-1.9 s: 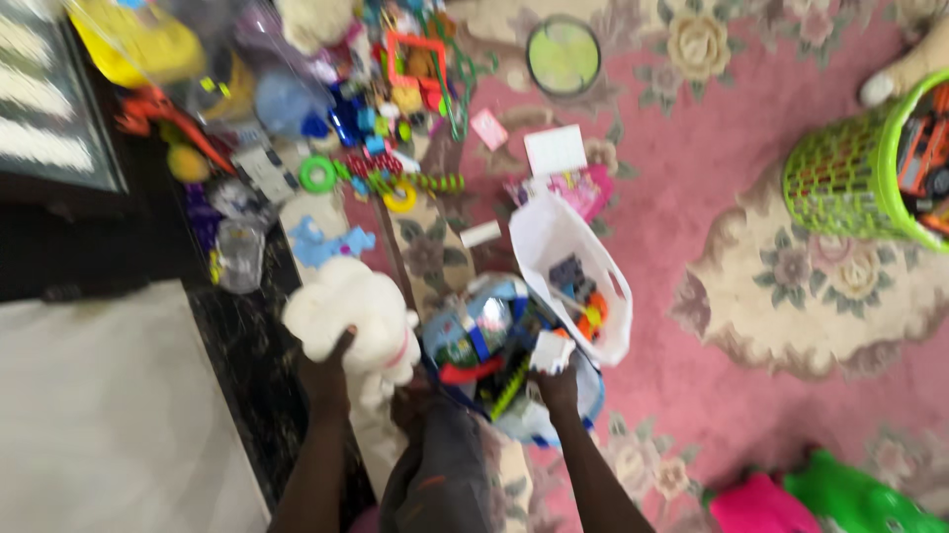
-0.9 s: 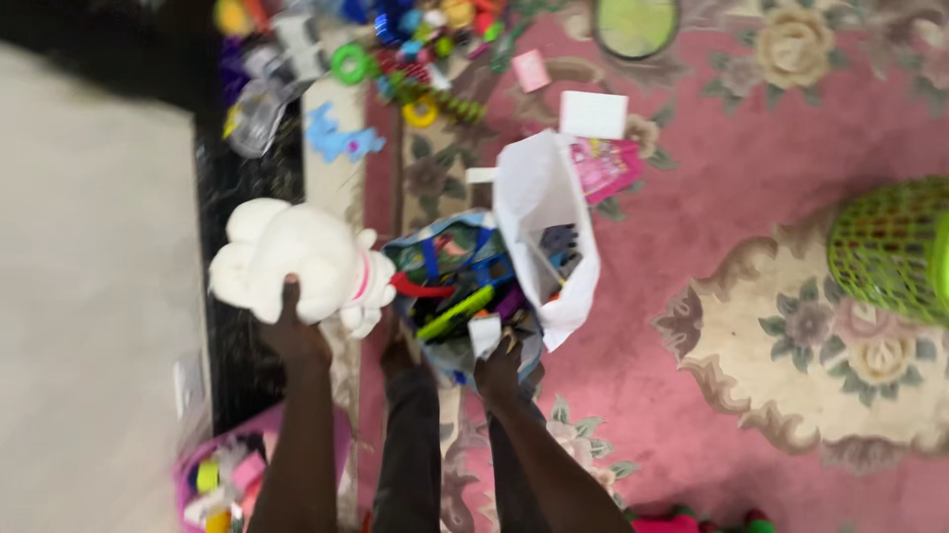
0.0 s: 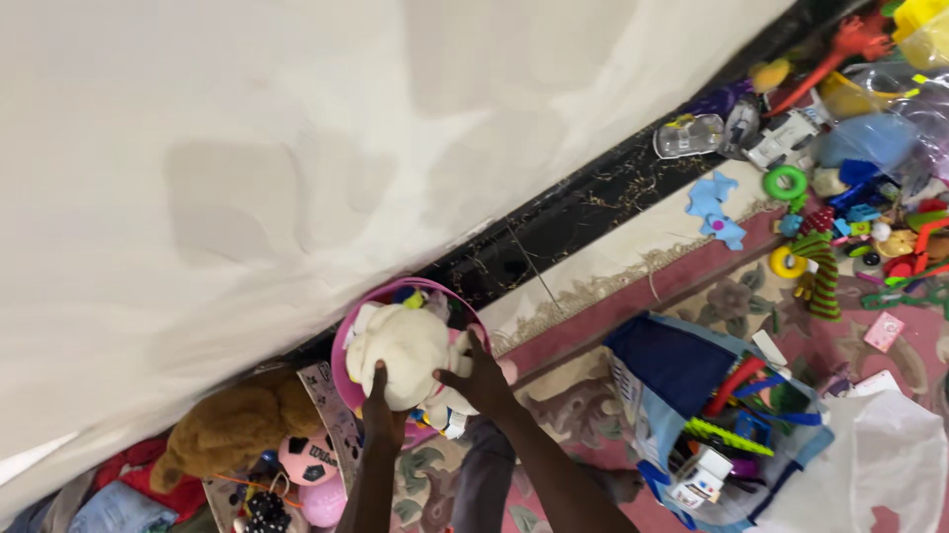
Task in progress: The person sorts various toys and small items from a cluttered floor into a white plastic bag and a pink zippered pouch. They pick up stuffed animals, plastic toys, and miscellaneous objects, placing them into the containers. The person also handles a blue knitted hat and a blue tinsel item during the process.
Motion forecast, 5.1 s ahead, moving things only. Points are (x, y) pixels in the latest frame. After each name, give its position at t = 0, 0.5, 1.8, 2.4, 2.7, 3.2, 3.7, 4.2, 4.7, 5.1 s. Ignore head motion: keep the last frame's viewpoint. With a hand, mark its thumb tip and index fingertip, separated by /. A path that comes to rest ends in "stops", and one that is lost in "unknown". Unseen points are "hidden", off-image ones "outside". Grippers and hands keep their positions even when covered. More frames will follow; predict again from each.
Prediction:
white plush cat: (406, 352) (391, 357) (354, 360) stops
blue tote bag of toys: (712, 422) (712, 422) (679, 413) (646, 382) (581, 318) (539, 293) (532, 294) (522, 271) stops
white carrier bag: (875, 466) (875, 466) (875, 466) (875, 466) (875, 466) (875, 466) (875, 466) (896, 443) (826, 432) (785, 435)
left hand: (378, 367)/(389, 360) (395, 358)/(393, 366) (650, 394)/(622, 386) (566, 370)/(562, 369) (514, 347)/(512, 349) (488, 325)/(483, 337) (568, 330)/(542, 323) (881, 418)/(820, 376) (728, 416)/(729, 402) (695, 439)/(669, 413)
right hand: (436, 377)/(472, 330) (434, 394)/(436, 357) (728, 453)/(726, 458) (744, 395)/(737, 395) (674, 295)/(670, 298) (599, 251)/(605, 248) (683, 319)/(684, 309) (929, 442)/outside (907, 449)/(910, 454) (886, 455)/(884, 451)

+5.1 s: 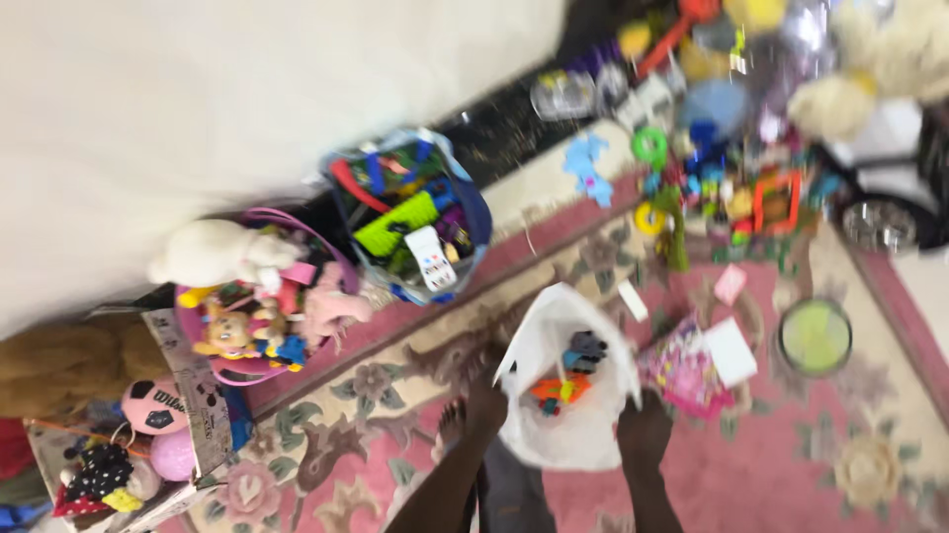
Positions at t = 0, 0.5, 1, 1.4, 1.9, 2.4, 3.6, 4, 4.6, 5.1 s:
white carrier bag: (566, 379) (460, 386) (379, 394) (364, 388) (345, 386) (364, 378) (330, 384) (287, 388) (312, 363) (312, 363)
left hand: (499, 378)/(481, 354) (375, 421)/(374, 399) (286, 417)/(277, 395) (268, 388)/(262, 380) (275, 402)/(242, 398) (282, 409)/(282, 418) (256, 403)/(209, 404) (313, 395)/(289, 374) (538, 307)/(537, 295) (613, 259)/(613, 261)
right hand: (633, 399)/(635, 397) (528, 390)/(533, 384) (442, 395)/(452, 390) (413, 410)/(425, 406) (383, 404)/(422, 363) (412, 354)/(425, 344) (367, 388)/(394, 339) (402, 380)/(432, 349) (584, 357)/(607, 339) (646, 294)/(660, 280)

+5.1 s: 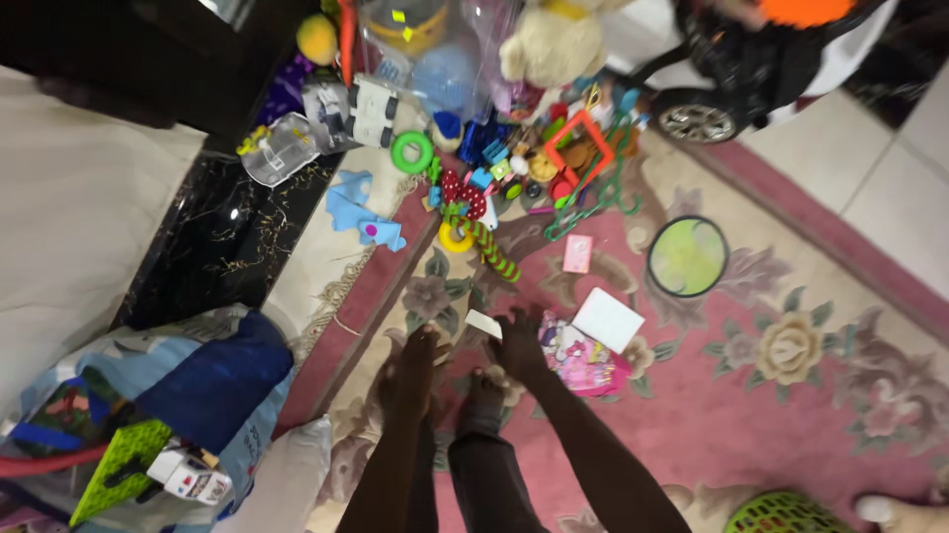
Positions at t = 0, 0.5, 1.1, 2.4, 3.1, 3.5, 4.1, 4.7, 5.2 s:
blue tote bag of toys: (141, 422) (141, 422) (141, 422) (141, 422) (141, 422) (141, 422) (141, 422) (141, 422) (227, 423)
green striped and red polka-dot stocking: (477, 225) (469, 187) (489, 325) (445, 394) (244, 524) outside outside outside outside
pink cartoon-print pouch: (580, 360) (580, 360) (580, 360) (422, 318) (230, 509) outside outside hidden hidden
left hand: (418, 349)/(431, 332) (429, 264)/(420, 253) (480, 336)/(485, 317) (419, 383)/(402, 358) outside/(256, 515) outside outside (226, 518)/(237, 505) (283, 512)/(298, 520)
right hand: (489, 341)/(496, 316) (475, 244)/(470, 231) (490, 347)/(502, 309) (450, 376)/(444, 369) (275, 504)/(278, 430) outside/(214, 516) outside/(180, 504) outside/(165, 524) outside

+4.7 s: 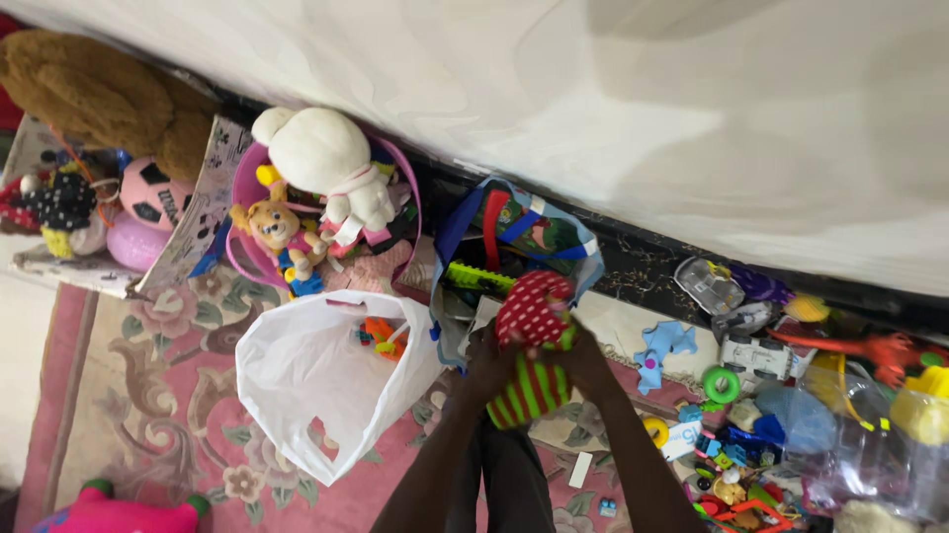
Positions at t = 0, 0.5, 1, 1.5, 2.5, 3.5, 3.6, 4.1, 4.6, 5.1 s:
blue tote bag of toys: (516, 259) (523, 267) (538, 282) (530, 286) (456, 269) stops
green striped and red polka-dot stocking: (531, 348) (459, 301) (470, 305) (463, 309) (436, 342) hidden hidden hidden hidden hidden
left hand: (516, 338)/(497, 324) (455, 342)/(434, 347) (461, 345)/(459, 351) (460, 345)/(460, 351) (553, 450)/(560, 429) outside outside outside/(612, 528) (551, 500)/(545, 502) (535, 500)/(532, 501)
right hand: (533, 354)/(543, 310) (479, 341)/(495, 298) (471, 320)/(482, 310) (462, 332)/(461, 310) (585, 483)/(600, 464) outside outside outside (564, 507)/(582, 494) (535, 481)/(555, 475)

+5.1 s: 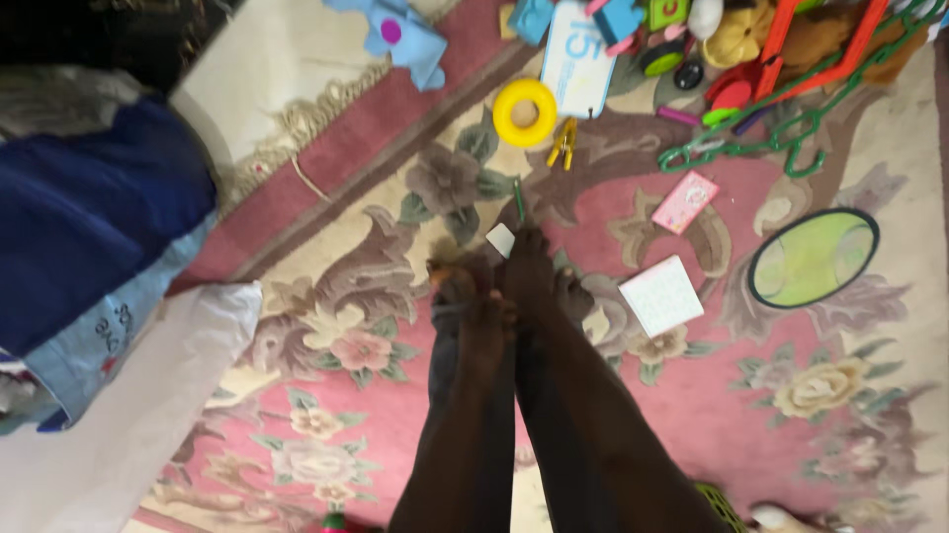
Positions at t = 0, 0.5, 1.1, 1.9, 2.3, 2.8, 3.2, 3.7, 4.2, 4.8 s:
yellow plastic ring: (523, 113) (523, 113) (523, 113) (523, 113) (500, 119) (453, 152) (510, 155) (526, 161) (532, 131) (525, 155)
green plastic ring: outside outside outside outside outside outside outside outside outside (473, 63)
small white rectangular card: (503, 240) (497, 207) (567, 141) (550, 184) (523, 199) (499, 185) (542, 167) (559, 174) (566, 141) (562, 43)
small blue toy cube: hidden hidden hidden (548, 205) (543, 186) (502, 210) (529, 201) (545, 202) (560, 164) hidden
yellow clothespin: (564, 145) (564, 145) (557, 134) (535, 185) (537, 169) (483, 180) (514, 191) hidden hidden hidden
thin green stick: (519, 200) hidden hidden hidden (558, 153) hidden hidden hidden hidden hidden
number fifteen flashcard: (578, 62) (578, 62) (578, 62) (578, 62) (578, 62) (578, 62) (578, 62) (578, 62) (578, 62) (542, 83)
light blue building block: (531, 18) (531, 18) (531, 18) (531, 18) (531, 18) (531, 18) (531, 18) hidden hidden (512, 93)
small green toy figure: outside outside outside outside outside outside outside outside (524, 32) (504, 116)
left hand: (494, 304)/(500, 302) (482, 288)/(480, 279) (504, 261)/(505, 259) (502, 184)/(503, 157) (510, 168)/(499, 139) (448, 167)/(453, 149) (504, 90)/(475, 52) (518, 23)/outside (525, 36)/outside (501, 118)/(494, 55)
right hand: (501, 269)/(524, 235) (496, 230)/(516, 202) (546, 157)/(580, 141) (524, 199)/(546, 183) (521, 185)/(526, 175) (482, 189)/(482, 172) (519, 182)/(519, 168) (530, 185)/(538, 172) (531, 156)/(542, 142) (561, 85)/(607, 14)

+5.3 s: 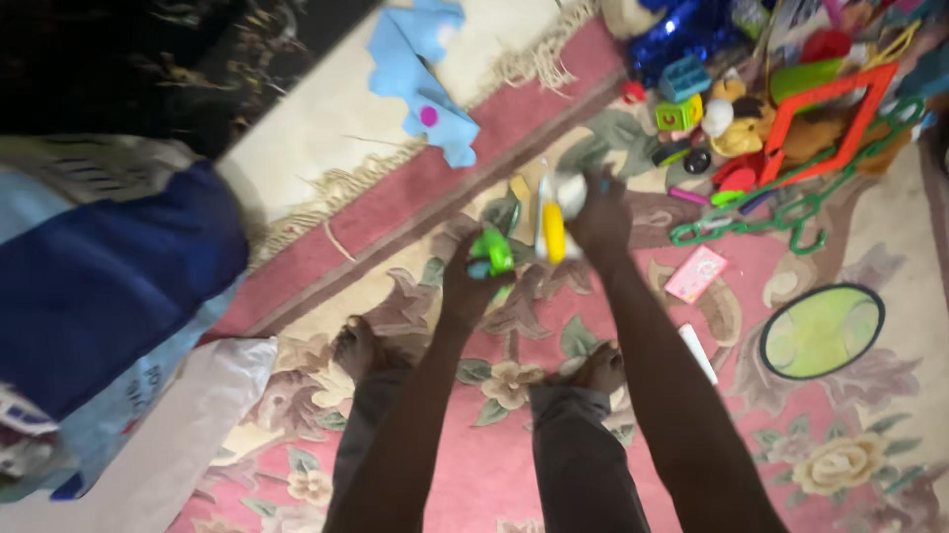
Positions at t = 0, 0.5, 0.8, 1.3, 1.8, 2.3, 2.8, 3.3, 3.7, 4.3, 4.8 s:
yellow plastic ring: (553, 231) (515, 247) (511, 245) (460, 278) outside outside outside outside outside hidden hidden
green plastic ring: (489, 249) (483, 281) (490, 281) (447, 305) (50, 522) outside outside outside outside outside hidden
small white rectangular card: (569, 194) (541, 272) (541, 279) (512, 298) (94, 471) outside hidden hidden hidden hidden hidden
yellow clothespin: hidden (523, 306) (519, 305) (480, 334) (114, 531) outside hidden hidden hidden hidden hidden
number fifteen flashcard: (552, 215) (543, 246) (542, 251) (510, 273) (471, 298) stops
light blue building block: (479, 269) (485, 301) (479, 288) (427, 317) outside outside outside hidden hidden hidden hidden
small green toy figure: (501, 256) (499, 294) (489, 319) (433, 366) outside outside hidden hidden hidden hidden hidden
blue toy block with pink wheels: (602, 187) (523, 276) (525, 271) (478, 304) outside outside outside hidden hidden hidden hidden
left hand: (512, 274)/(480, 229) (508, 312)/(491, 274) (504, 316)/(497, 257) (462, 353)/(451, 274) outside/(21, 466) outside outside outside outside (385, 364)/(356, 324) (624, 274)/(608, 222)
right hand: (561, 221)/(583, 172) (523, 293)/(531, 253) (529, 298)/(525, 255) (494, 327)/(486, 275) (109, 532)/(55, 423) outside outside outside outside (461, 339)/(460, 298) (637, 277)/(667, 232)

